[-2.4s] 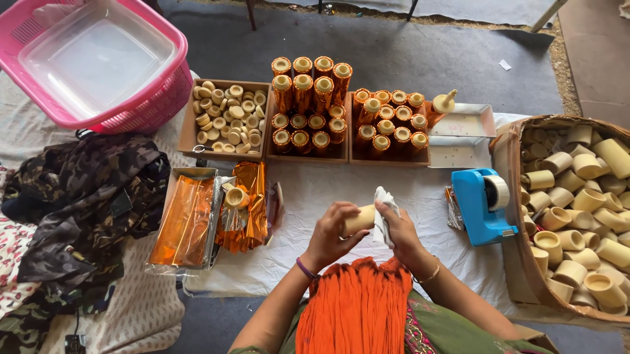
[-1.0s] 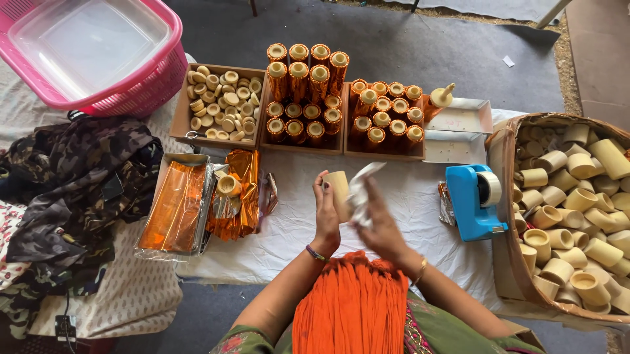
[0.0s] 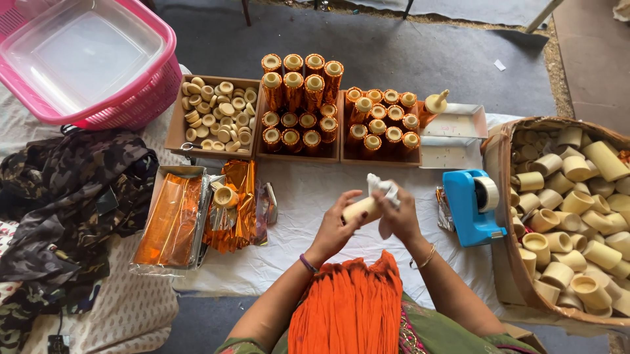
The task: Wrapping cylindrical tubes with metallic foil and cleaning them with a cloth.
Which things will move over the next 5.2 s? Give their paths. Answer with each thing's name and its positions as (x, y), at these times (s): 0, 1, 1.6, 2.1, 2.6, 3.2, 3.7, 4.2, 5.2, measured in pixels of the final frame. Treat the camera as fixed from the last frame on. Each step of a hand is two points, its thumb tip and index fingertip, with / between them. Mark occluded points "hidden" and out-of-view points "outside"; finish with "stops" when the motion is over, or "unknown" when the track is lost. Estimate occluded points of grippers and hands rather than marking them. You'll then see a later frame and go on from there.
beige cardboard tube: (361, 210) (341, 224) (355, 233) (378, 236) (392, 262) (346, 228) (344, 252) (338, 247) (345, 237)
white cleaning cloth: (383, 192) (353, 217) (366, 234) (393, 244) (408, 269) (362, 231) (356, 220) (347, 211) (364, 258)
left hand: (360, 211)/(359, 196) (336, 202)/(343, 196) (350, 216)/(350, 210) (282, 334)/(278, 335) unknown
right hand: (372, 199)/(373, 197) (354, 241)/(357, 225) (350, 253)/(353, 238) (371, 251)/(374, 238) (386, 278)/(387, 266) (349, 263)/(364, 224) (352, 223)/(352, 225) (352, 229)/(347, 217) (339, 258)/(333, 251)

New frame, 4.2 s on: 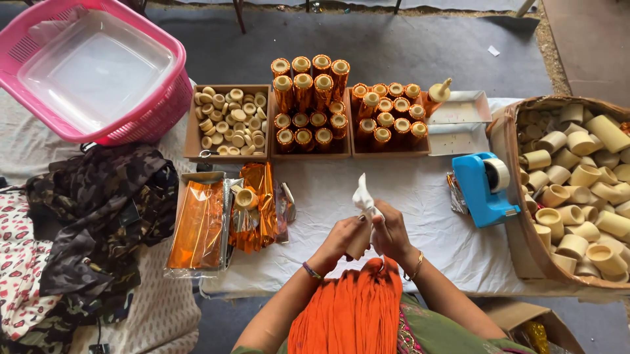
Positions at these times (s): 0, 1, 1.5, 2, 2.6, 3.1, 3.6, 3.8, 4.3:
beige cardboard tube: (359, 238) (366, 227) (357, 209) (355, 197) (357, 205) (361, 208) (332, 203) (341, 209) (329, 205)
white cleaning cloth: (365, 202) (386, 246) (366, 219) (367, 178) (368, 215) (380, 226) (344, 188) (355, 214) (349, 227)
left hand: (361, 219)/(371, 229) (361, 211)/(359, 189) (355, 194)/(352, 181) (349, 181)/(350, 177) (351, 189)/(352, 184) (355, 186)/(357, 182) (317, 186)/(323, 193) (327, 190)/(329, 193) (353, 210)/(346, 199)
right hand: (373, 217)/(366, 208) (363, 248)/(355, 243) (362, 230)/(363, 211) (369, 201)/(371, 186) (360, 223)/(358, 204) (361, 229)/(357, 222) (348, 210)/(348, 193) (344, 226)/(346, 206) (333, 235)/(334, 212)

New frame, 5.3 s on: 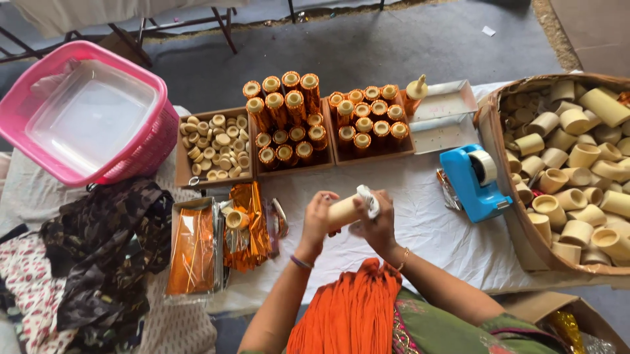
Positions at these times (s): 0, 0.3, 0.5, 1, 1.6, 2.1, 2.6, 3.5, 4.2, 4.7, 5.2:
beige cardboard tube: (345, 210) (356, 206) (347, 205) (345, 231) (345, 223) (353, 227) (361, 231) (340, 219) (379, 219) (364, 212) (367, 212)
white cleaning cloth: (368, 202) (380, 183) (366, 181) (358, 231) (352, 218) (407, 252) (372, 214) (492, 227) (498, 233) stops
left hand: (331, 197)/(337, 195) (362, 206)/(358, 190) (351, 202)/(353, 187) (354, 223)/(348, 216) (337, 215)/(339, 210) (389, 242)/(390, 232) (353, 213)/(364, 219) (339, 214)/(339, 219) (268, 226)/(261, 223) (253, 241)/(249, 245) (245, 240)/(240, 235)
right hand: (354, 201)/(361, 201) (371, 178)/(368, 186) (360, 203)/(366, 182) (362, 248)/(359, 234) (358, 234)/(351, 220) (400, 265)/(392, 264) (387, 227)/(379, 211) (488, 230)/(499, 214) (374, 249)/(365, 224) (334, 242)/(331, 234) (253, 223)/(265, 207)

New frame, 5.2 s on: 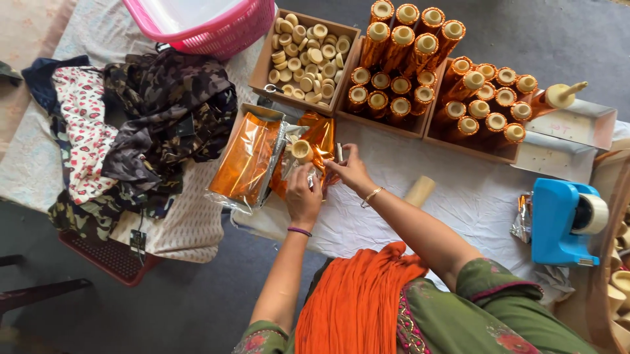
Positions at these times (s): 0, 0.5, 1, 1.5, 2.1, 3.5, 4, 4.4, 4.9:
beige cardboard tube: (418, 194) (418, 194) (418, 194) (418, 194) (418, 194) (418, 194) (438, 223) (459, 229) (434, 176)
orange and silver foil sheet: hidden (323, 157) (335, 162) (333, 166) (362, 166) (426, 175) (414, 186) (420, 175) (422, 173)
left hand: (318, 176)/(314, 168) (298, 159)/(296, 152) (319, 171)/(298, 155) (313, 173)/(299, 157) (314, 172)/(302, 163) (391, 200)/(386, 201) (391, 212)/(376, 178) (400, 205)/(382, 175) (388, 216)/(395, 191)
right hand: (326, 162)/(341, 151) (336, 162)/(337, 151) (346, 162)/(344, 161) (323, 169)/(365, 134) (380, 181)/(386, 166) (466, 203)/(481, 180) (471, 234)/(465, 210) (476, 244)/(487, 231) (466, 195)/(471, 176)

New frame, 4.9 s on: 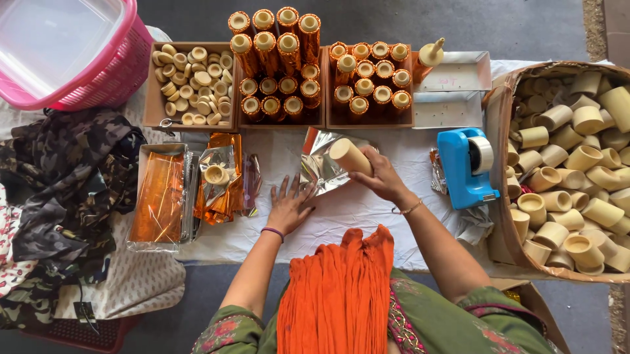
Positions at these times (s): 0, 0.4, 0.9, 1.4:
beige cardboard tube: (351, 158) (341, 180) (349, 201) (364, 183)
orange and silver foil sheet: (332, 160) (338, 162) (349, 174) (353, 198)
left hand: (312, 209)/(312, 184) (306, 209)/(308, 186) (324, 192)/(337, 176) (332, 207)/(336, 204)
right hand: (349, 175)/(354, 156) (339, 189)/(348, 186) (348, 209)/(350, 204) (368, 188)/(360, 180)

